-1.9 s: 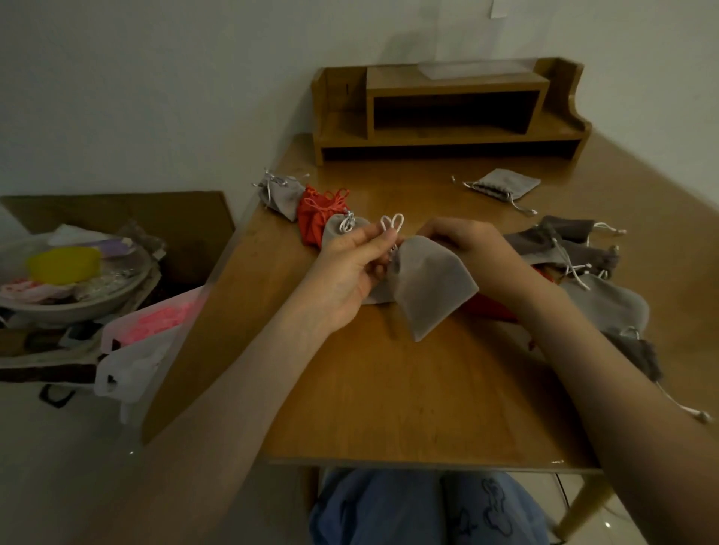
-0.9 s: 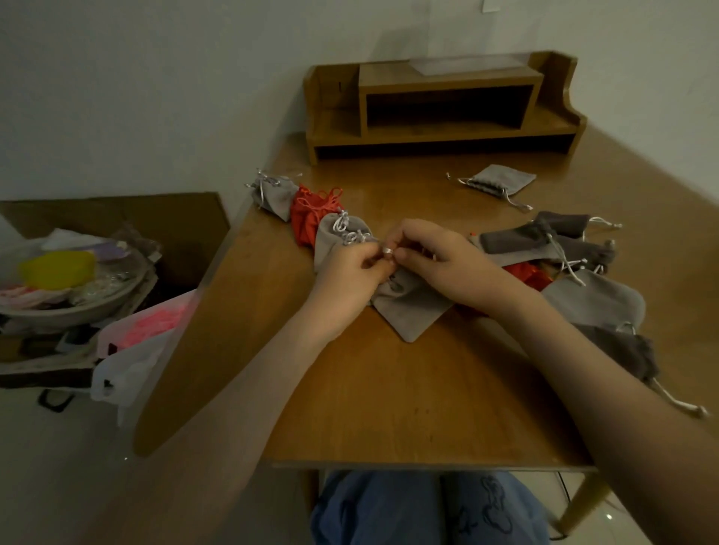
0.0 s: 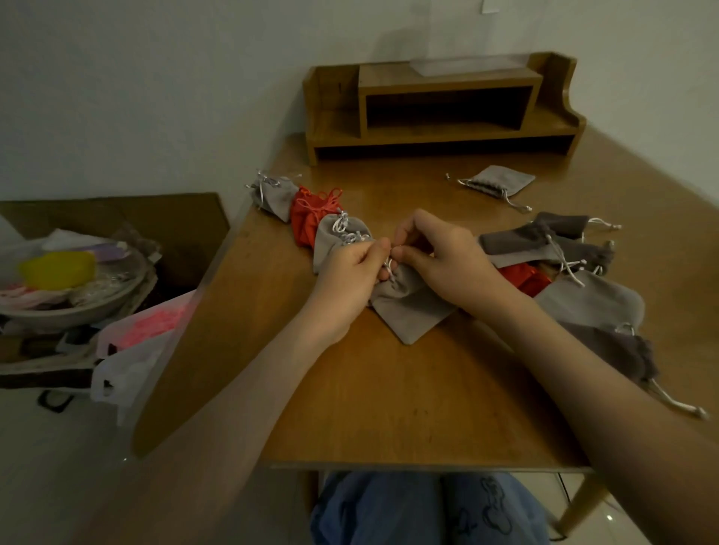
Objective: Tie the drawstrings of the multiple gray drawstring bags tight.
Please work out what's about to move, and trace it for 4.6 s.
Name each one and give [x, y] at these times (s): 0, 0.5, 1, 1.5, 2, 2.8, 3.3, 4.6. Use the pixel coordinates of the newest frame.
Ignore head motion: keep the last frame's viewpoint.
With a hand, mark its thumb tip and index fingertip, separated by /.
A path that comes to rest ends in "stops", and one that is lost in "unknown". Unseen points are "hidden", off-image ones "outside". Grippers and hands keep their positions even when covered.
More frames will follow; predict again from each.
light gray drawstring bag: [411, 306] [411, 304] [407, 304] [392, 304] [397, 298] [397, 305] [385, 297] hidden
dark gray drawstring bag: [513, 242] [513, 242] [513, 242] [513, 242] [513, 242] [513, 242] [513, 242] [548, 236]
left hand: [384, 238]/[393, 269] [389, 241]/[403, 255] [386, 235]/[400, 239] [389, 230]/[405, 241] [393, 249]/[395, 243] [397, 242]/[402, 229] [395, 239]/[385, 237] [416, 292]/[424, 278]
right hand: [394, 248]/[394, 243] [400, 244]/[398, 239] [396, 240]/[402, 230] [391, 252]/[384, 263] [398, 243]/[395, 260] [395, 246]/[387, 262] [401, 251]/[400, 255] [454, 254]/[469, 220]

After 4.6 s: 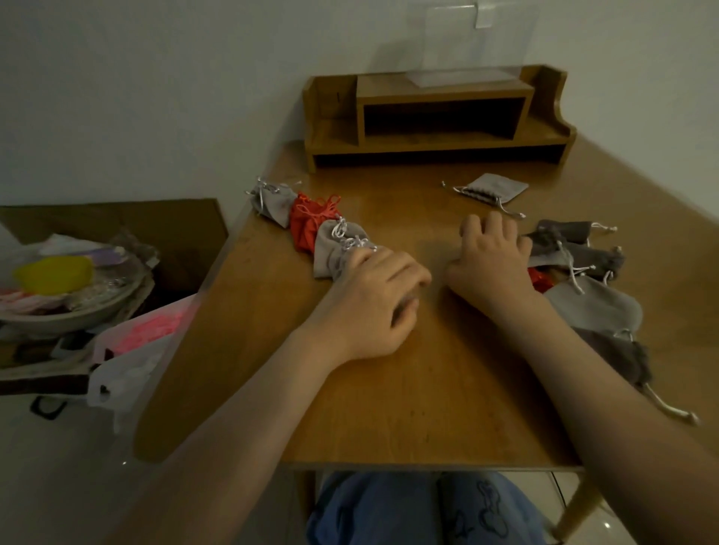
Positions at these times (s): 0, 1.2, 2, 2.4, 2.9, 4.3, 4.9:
light gray drawstring bag: hidden [449, 265] [423, 222] [418, 243] [411, 252] [413, 294] [434, 312]
dark gray drawstring bag: [539, 242] [428, 244] [420, 256] [441, 364] stops
red drawstring bag: [538, 280] [460, 306] [468, 299] stops
left hand: [413, 296]/[421, 283] [396, 278]/[403, 268] [369, 246]/[389, 202] [386, 230]/[383, 191] [372, 229]/[363, 231] [383, 235]/[384, 249] [406, 273]/[422, 273]
right hand: [450, 259]/[464, 226] [455, 231]/[458, 227] [457, 227]/[426, 203] [430, 208]/[422, 206] [433, 208]/[435, 205] [415, 235]/[405, 232] [393, 259]/[388, 260]

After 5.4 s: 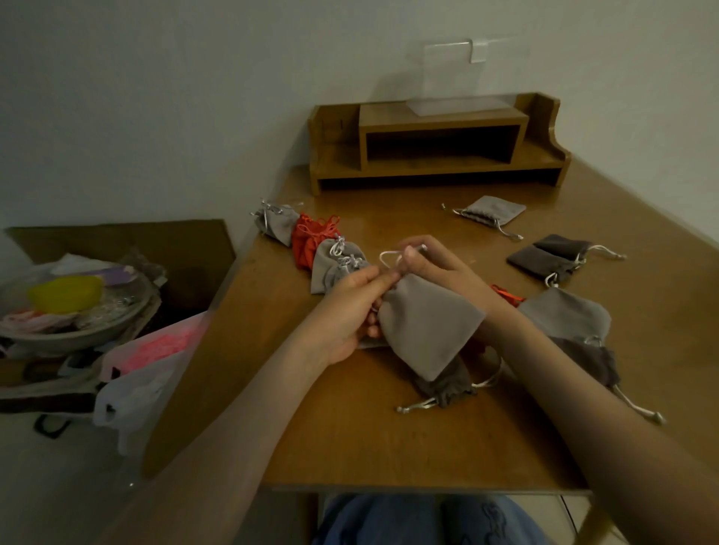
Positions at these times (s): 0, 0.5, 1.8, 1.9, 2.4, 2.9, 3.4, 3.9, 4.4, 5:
light gray drawstring bag: [428, 324] [422, 336] [428, 336] [430, 331] [419, 331] [411, 337] [428, 281] [433, 326] [387, 319] [397, 342]
left hand: [402, 265]/[413, 278] [381, 260]/[388, 284] [390, 263]/[396, 276] [393, 269]/[395, 275] [386, 273]/[381, 271] [389, 268]/[387, 271] [365, 251]/[378, 270] [392, 260]/[391, 259] [393, 252]/[388, 250] [387, 272]/[402, 260]
right hand: [399, 252]/[391, 252] [389, 273]/[389, 270] [393, 284]/[389, 291] [399, 277]/[391, 277] [401, 264]/[382, 272] [398, 277]/[393, 283] [460, 226]/[429, 228] [415, 262]/[404, 258] [389, 272]/[378, 280] [394, 298]/[389, 303]

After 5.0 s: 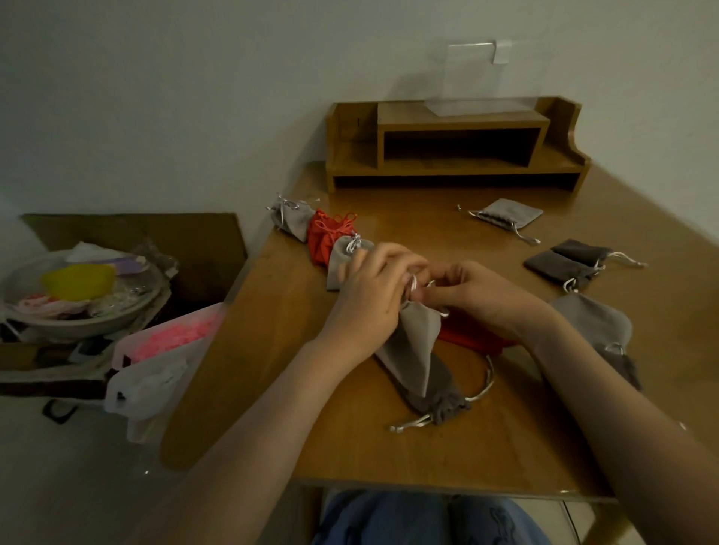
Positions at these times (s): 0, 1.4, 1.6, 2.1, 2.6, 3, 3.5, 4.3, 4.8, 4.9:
light gray drawstring bag: [413, 342] [417, 340] [419, 336] [423, 333] [424, 324] [434, 316] [440, 328] [438, 329] [441, 323] [436, 302]
left hand: [407, 271]/[421, 259] [410, 259]/[404, 265] [407, 262]/[409, 264] [415, 278]/[428, 281] [419, 272]/[434, 267] [407, 254]/[426, 261] [428, 278]/[444, 280] [425, 285]/[437, 294] [419, 275]/[429, 281] [405, 262]/[416, 268]
right hand: [412, 296]/[407, 302] [412, 280]/[400, 283] [413, 270]/[408, 276] [412, 263]/[414, 267] [418, 252]/[417, 258] [428, 249]/[425, 248] [423, 251]/[421, 252] [416, 267]/[415, 273] [427, 251]/[427, 240] [442, 243]/[434, 227]

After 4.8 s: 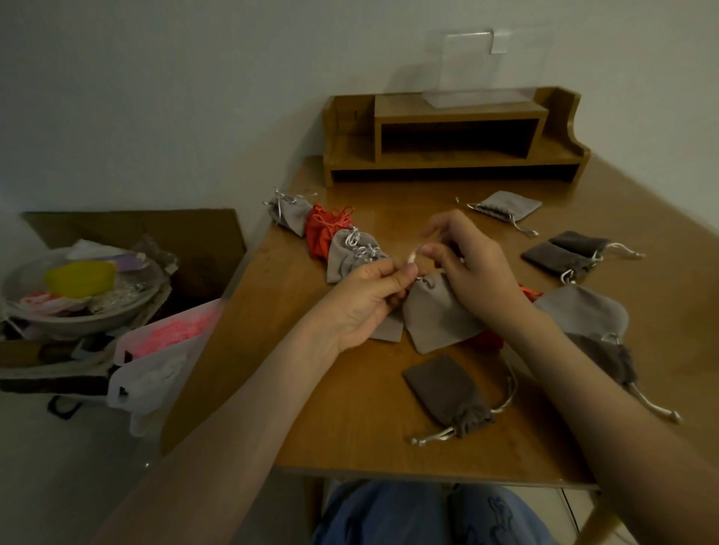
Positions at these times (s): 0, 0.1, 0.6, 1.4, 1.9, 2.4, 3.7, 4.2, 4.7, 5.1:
light gray drawstring bag: [437, 315] [432, 294] [408, 293] [404, 324] [408, 325] [410, 319] [415, 321] [404, 316] [405, 301] [409, 309]
left hand: [416, 268]/[425, 273] [401, 255]/[412, 260] [373, 225]/[388, 238] [401, 262]/[414, 278] [401, 266]/[417, 264] [397, 254]/[414, 273] [410, 260]/[421, 266] [398, 251]/[415, 259] [390, 244]/[404, 244] [386, 240]/[401, 236]
right hand: [422, 244]/[423, 233] [437, 236]/[429, 219] [422, 260]/[416, 267] [405, 265]/[397, 271] [404, 274]/[403, 249] [411, 257]/[408, 255] [404, 257]/[404, 244] [401, 265]/[399, 245] [439, 249]/[421, 248] [401, 266]/[393, 262]

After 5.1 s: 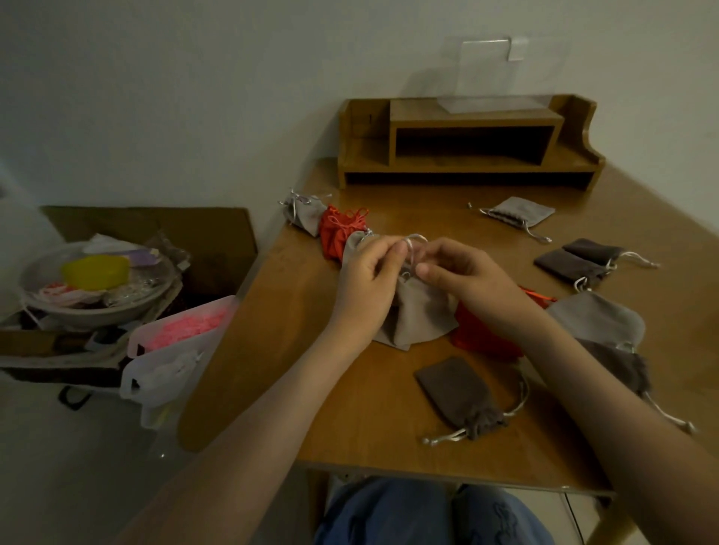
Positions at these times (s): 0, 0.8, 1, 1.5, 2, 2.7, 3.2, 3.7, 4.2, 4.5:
light gray drawstring bag: [422, 311] [442, 336] [447, 342] [438, 316] [438, 312] [432, 314] [446, 322] [440, 310] [432, 302] [427, 302]
left hand: [402, 242]/[417, 239] [385, 239]/[390, 243] [383, 243]/[385, 237] [408, 260]/[410, 262] [418, 262]/[430, 265] [413, 256]/[420, 261] [438, 279]/[447, 268] [413, 252]/[429, 253] [402, 246]/[419, 252] [395, 245]/[412, 251]
right hand: [416, 268]/[408, 264] [410, 282]/[402, 282] [409, 290]/[399, 298] [424, 261]/[422, 266] [426, 252]/[423, 254] [419, 262]/[424, 261] [411, 257]/[423, 261] [414, 263]/[408, 265] [432, 243]/[425, 274] [441, 234]/[441, 260]

